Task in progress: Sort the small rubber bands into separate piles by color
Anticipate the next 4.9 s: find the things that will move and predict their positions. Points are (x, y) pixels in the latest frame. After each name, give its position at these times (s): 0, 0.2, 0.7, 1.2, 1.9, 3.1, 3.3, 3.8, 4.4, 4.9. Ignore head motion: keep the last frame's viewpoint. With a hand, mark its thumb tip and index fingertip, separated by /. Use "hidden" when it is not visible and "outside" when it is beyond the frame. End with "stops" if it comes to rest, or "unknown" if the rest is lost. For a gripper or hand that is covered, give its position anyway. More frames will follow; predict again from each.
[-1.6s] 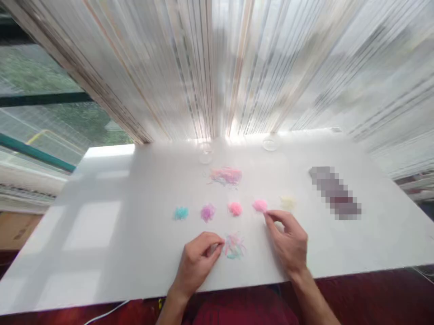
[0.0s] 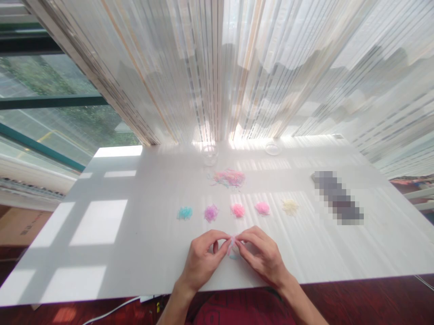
small pink rubber band: (233, 238) (235, 238) (270, 210) (269, 211) (271, 210) (244, 215) (243, 215) (243, 213) hidden hidden
right hand: (241, 241)/(236, 240) (241, 240)/(236, 239) (274, 212)/(273, 212) (270, 212)/(270, 212) (273, 211)/(271, 213) (246, 216)/(244, 216) (246, 216)/(244, 216) (246, 215)/(243, 215) (250, 242)/(246, 242) (245, 250)/(240, 248)

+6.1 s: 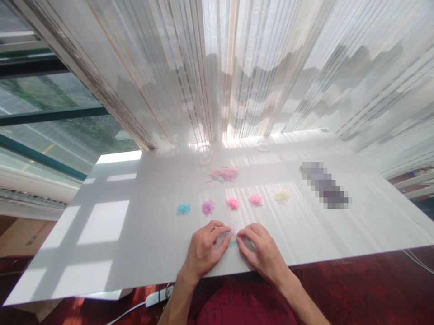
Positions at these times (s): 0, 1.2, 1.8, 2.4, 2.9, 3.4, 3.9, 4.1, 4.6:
right hand: (241, 237)/(238, 239) (241, 223)/(238, 226) (240, 228)/(236, 230) (238, 229)/(233, 225) (238, 229)/(232, 228) (239, 229)/(234, 227) stops

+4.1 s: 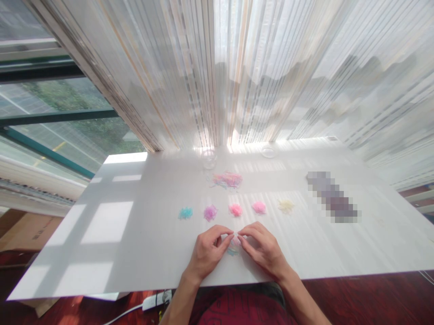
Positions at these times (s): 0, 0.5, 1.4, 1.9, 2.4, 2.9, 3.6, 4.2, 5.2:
small turquoise rubber band: (235, 235) (235, 235) (235, 235) (224, 231) (180, 213) (176, 212) hidden hidden hidden
left hand: (231, 236)/(233, 236) (231, 236)/(230, 239) (232, 237)/(232, 237) (220, 231)/(221, 233) (175, 215)/(174, 215) (172, 216)/(173, 214) (181, 215)/(181, 208) (201, 225)/(205, 222) (235, 239)/(237, 239)

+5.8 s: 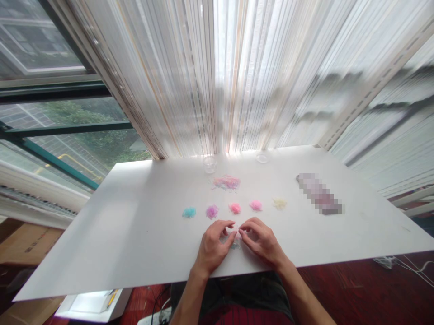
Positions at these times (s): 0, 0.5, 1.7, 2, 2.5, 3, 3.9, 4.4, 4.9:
small turquoise rubber band: hidden hidden (237, 229) (236, 230) (206, 217) (185, 209) hidden hidden hidden
left hand: (234, 232)/(236, 225) (234, 232)/(236, 226) (234, 232)/(237, 233) (234, 231)/(236, 233) (204, 220)/(205, 219) (183, 212)/(184, 212) (224, 236)/(230, 232) (222, 238)/(226, 238) (231, 234)/(236, 230)

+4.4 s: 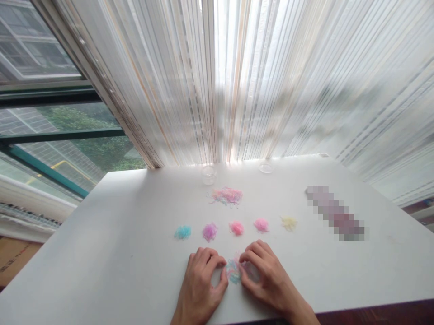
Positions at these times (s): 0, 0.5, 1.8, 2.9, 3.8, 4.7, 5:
small turquoise rubber band: hidden hidden hidden (239, 265) (239, 267) (178, 229) hidden
left hand: (220, 268)/(225, 269) (231, 264)/(237, 259) (232, 265)/(236, 264) (234, 267)/(235, 268) (236, 270)/(238, 271) (175, 229)/(175, 231) (177, 227)/(176, 223)
right hand: (244, 265)/(241, 267) (245, 260)/(243, 265) (244, 265)/(239, 257) (246, 266)/(242, 268) stops

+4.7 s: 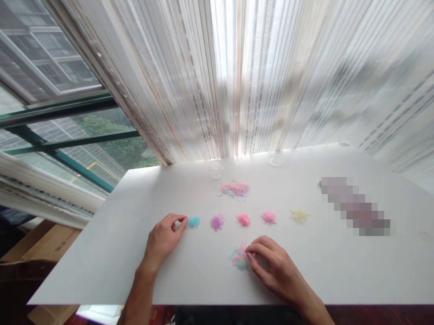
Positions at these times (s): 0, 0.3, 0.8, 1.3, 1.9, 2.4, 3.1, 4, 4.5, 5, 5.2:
left hand: (186, 219)/(186, 221) (187, 217)/(187, 214) (195, 222)/(193, 214) (204, 232)/(203, 223) (227, 254)/(231, 258) (232, 253)/(236, 257) (238, 253)/(240, 255) (239, 248)/(242, 251) (241, 251)/(243, 253) (240, 252)/(242, 257) (240, 254)/(243, 256)
right hand: (252, 255)/(246, 257) (252, 253)/(247, 256) (252, 251)/(246, 255) (254, 251)/(246, 251) (253, 251)/(246, 251) (248, 255)/(241, 247) (253, 245)/(249, 244) (252, 248)/(248, 248) (250, 252)/(245, 248) (252, 252)/(247, 252) (251, 253)/(246, 253)

